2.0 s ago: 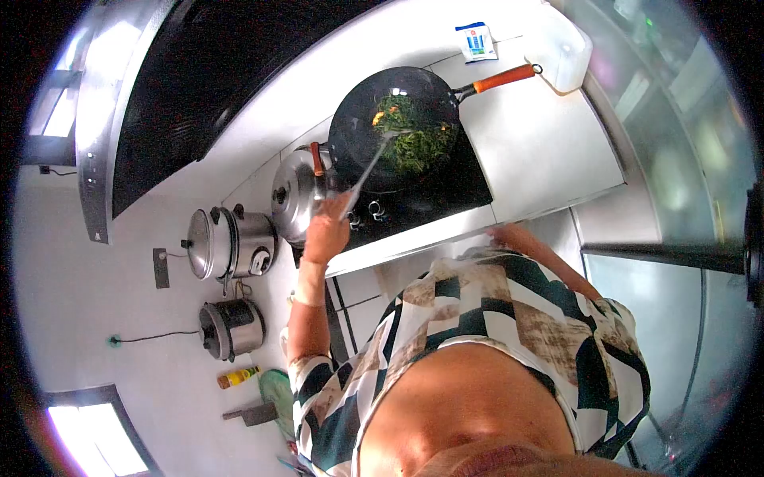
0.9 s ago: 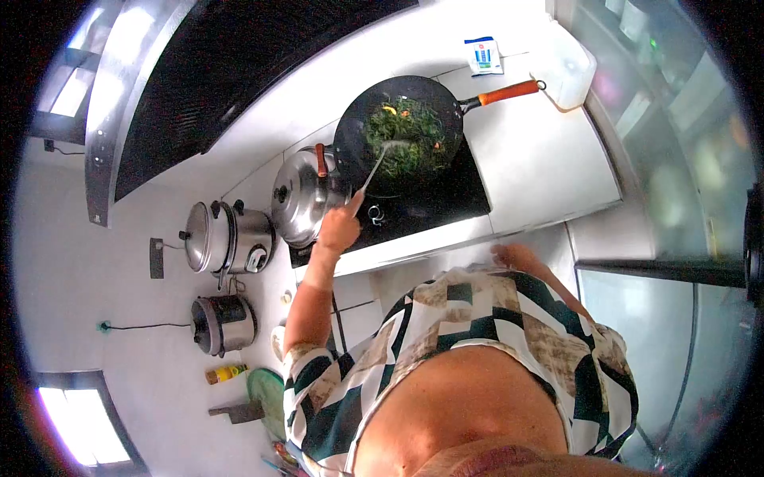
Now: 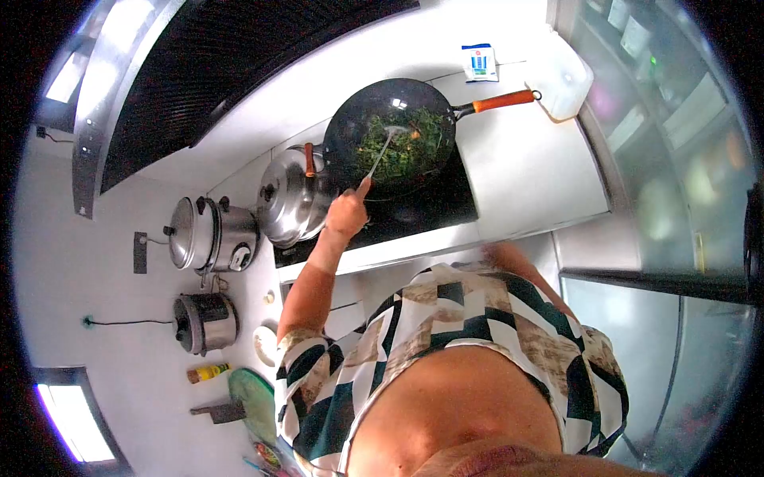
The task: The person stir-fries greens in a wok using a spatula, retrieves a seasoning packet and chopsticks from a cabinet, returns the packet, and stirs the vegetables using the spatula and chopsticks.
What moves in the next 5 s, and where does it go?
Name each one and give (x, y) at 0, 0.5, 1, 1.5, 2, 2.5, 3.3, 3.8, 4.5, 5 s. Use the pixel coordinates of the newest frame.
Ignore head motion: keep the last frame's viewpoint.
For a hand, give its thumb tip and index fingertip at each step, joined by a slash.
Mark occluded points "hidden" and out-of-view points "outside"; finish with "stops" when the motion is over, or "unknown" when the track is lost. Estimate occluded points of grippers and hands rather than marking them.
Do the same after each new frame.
metal spatula: (378, 159) (349, 161) (359, 176) (362, 172) (354, 179) (356, 177) (363, 173) (355, 157) (392, 150) (393, 174)
chopped leafy greens: (402, 144) (393, 152) (391, 156) (385, 159) (379, 158) (383, 158) (389, 152) (399, 151) (409, 147) (410, 139)
left hand: (357, 202)/(368, 177) (349, 216)/(342, 196) (354, 223)/(349, 199) (356, 222)/(351, 203) (353, 232)/(344, 209) (340, 222)/(347, 195) (340, 216)/(347, 189) (335, 207)/(343, 182) (376, 193)/(381, 168) (376, 225)/(380, 197)
right hand: (485, 258)/(485, 254) (490, 257)/(490, 251) (490, 260)/(490, 254) (487, 254)/(485, 252) (473, 244)/(473, 251) (478, 251)/(476, 253) (488, 263)/(488, 258) (488, 263)/(489, 258) (504, 258)/(506, 255) (513, 265)/(513, 261)

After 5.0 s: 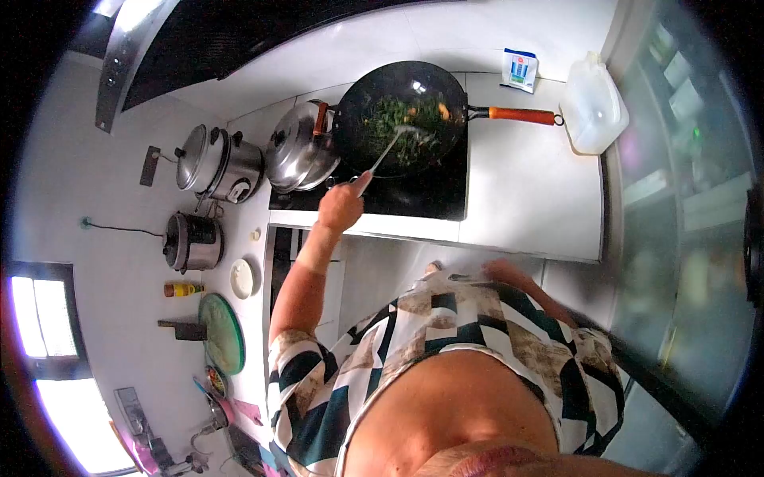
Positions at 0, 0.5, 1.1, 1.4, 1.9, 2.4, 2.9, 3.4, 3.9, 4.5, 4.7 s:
metal spatula: (384, 155) (369, 138) (360, 148) (367, 130) (366, 143) (363, 133) (387, 174) (423, 147) (408, 149) (424, 141) (415, 143)
chopped leafy greens: (402, 129) (387, 122) (377, 119) (381, 115) (382, 117) (389, 119) (365, 122) (364, 128) (369, 126) (372, 122) (365, 122)
left hand: (354, 198)/(366, 173) (344, 174)/(356, 152) (324, 181)/(341, 162) (335, 169)/(349, 148) (328, 179)/(343, 160) (329, 170)/(345, 151) (378, 233)/(375, 197) (377, 261)/(380, 245) (375, 266)/(380, 253) (371, 261)/(374, 247) (369, 261)/(374, 248)
right hand: (484, 275)/(486, 271) (479, 268)/(480, 265) (438, 268)/(440, 264) (442, 269)/(447, 267) (440, 277)/(444, 274) (429, 276)/(433, 274) (389, 200)/(393, 207) (446, 186)/(451, 164) (435, 179)/(433, 158) (448, 172)/(449, 149) (440, 171)/(438, 152)

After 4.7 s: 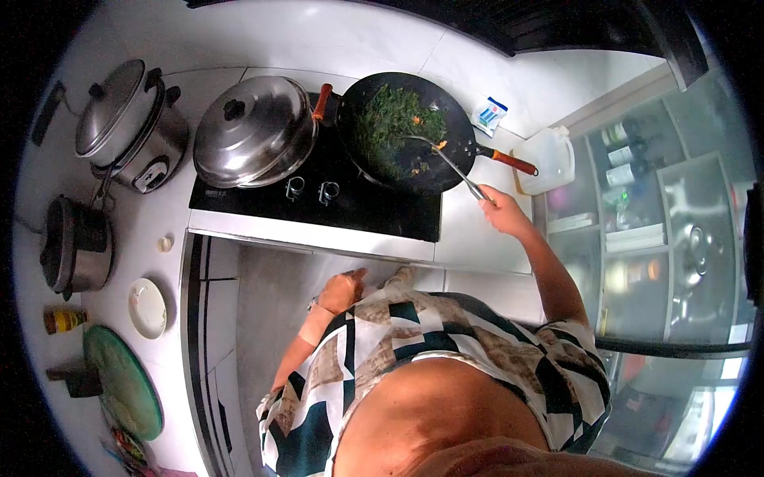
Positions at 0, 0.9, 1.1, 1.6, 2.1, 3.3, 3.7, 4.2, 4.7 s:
metal spatula: (454, 167) (452, 160) (452, 160) (454, 160) (465, 166) (469, 164) (445, 156) (444, 146) (441, 149)
right hand: (480, 200)/(476, 182) (475, 197)/(469, 188) (468, 197)/(464, 188) (472, 197)/(469, 186) (483, 197)/(479, 199) (488, 211)/(485, 200) (464, 195)/(465, 173) (468, 186)/(467, 164) (463, 183)/(462, 163)

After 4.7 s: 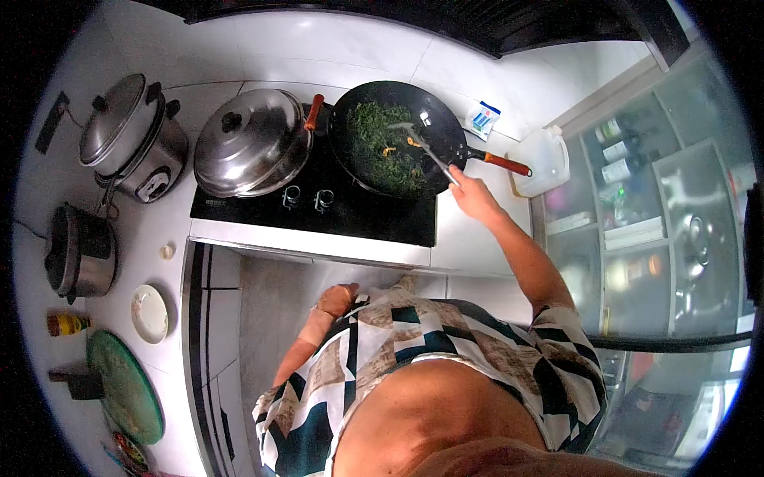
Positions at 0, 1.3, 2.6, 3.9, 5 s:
metal spatula: (430, 153) (412, 144) (431, 157) (430, 198) (398, 153)
chopped leafy greens: (384, 147) (390, 147) (411, 155) (456, 152) (414, 143)
left hand: (353, 295)/(354, 290) (347, 294)/(348, 288) (377, 284)/(380, 275) (416, 235)/(404, 216) (369, 175)/(376, 157)
right hand: (453, 186)/(452, 166) (438, 175)/(436, 156) (462, 193)/(455, 174) (473, 291)/(469, 286) (414, 290)/(413, 281)

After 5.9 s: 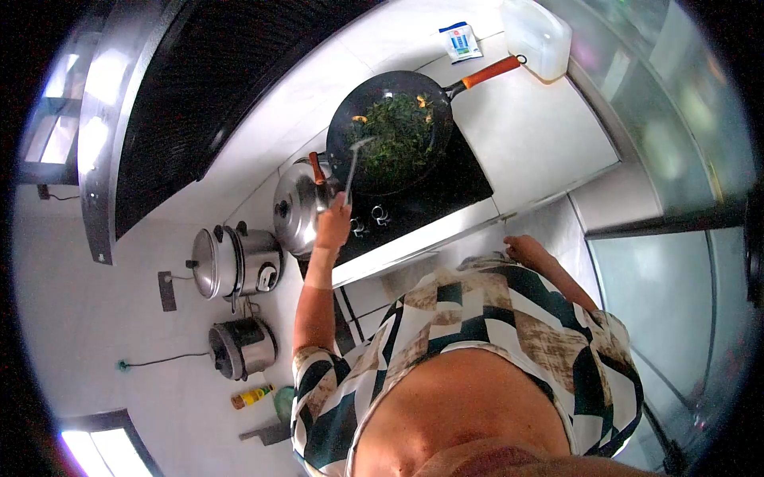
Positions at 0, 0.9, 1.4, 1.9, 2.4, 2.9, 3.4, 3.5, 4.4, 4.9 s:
metal spatula: (351, 174) (367, 143) (372, 150) (383, 123) (343, 202) (361, 184) (366, 163) (345, 169) (338, 175) (371, 160)
chopped leafy greens: (395, 138) (393, 135) (392, 133) (392, 139) (407, 136) (410, 120) (407, 103) (406, 102) (414, 128) (389, 114)
left hand: (350, 208)/(345, 194) (361, 184)/(356, 167) (365, 182)/(362, 167) (366, 162)/(367, 139) (330, 242)/(334, 228) (352, 226)/(348, 209) (371, 200)/(368, 193) (352, 203)/(350, 198) (328, 202)/(326, 205) (368, 177)/(371, 175)
right hand: (509, 251)/(506, 242) (510, 242)/(508, 234) (501, 240)/(501, 233) (500, 243)/(499, 236) (511, 244)/(509, 241) (521, 242)/(519, 237) (532, 238)/(527, 234) (536, 234)/(532, 230) (509, 232)/(510, 228) (510, 251)/(510, 246)

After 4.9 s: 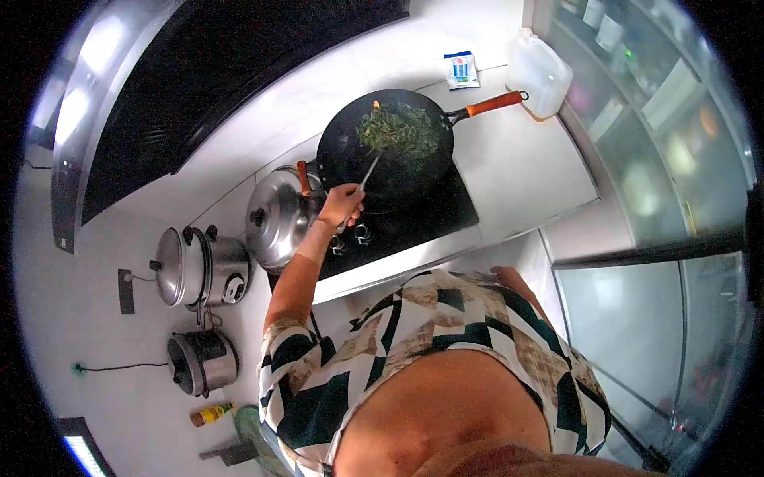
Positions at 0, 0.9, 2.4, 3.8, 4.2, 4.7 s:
metal spatula: (368, 175) (351, 172) (324, 228) (337, 194) (380, 182) (382, 168)
chopped leafy greens: (398, 131) (411, 160) (372, 155) (416, 162) (409, 127) (404, 147)
left hand: (363, 192)/(366, 191) (335, 205)/(333, 184) (296, 269)/(302, 246) (315, 215)/(317, 212) (372, 190)/(377, 188) (368, 213)/(370, 188)
right hand: (492, 278)/(491, 272) (486, 286)/(486, 281) (355, 237)/(360, 223) (491, 267)/(491, 263) (497, 265)/(495, 261) (500, 254)/(495, 251)

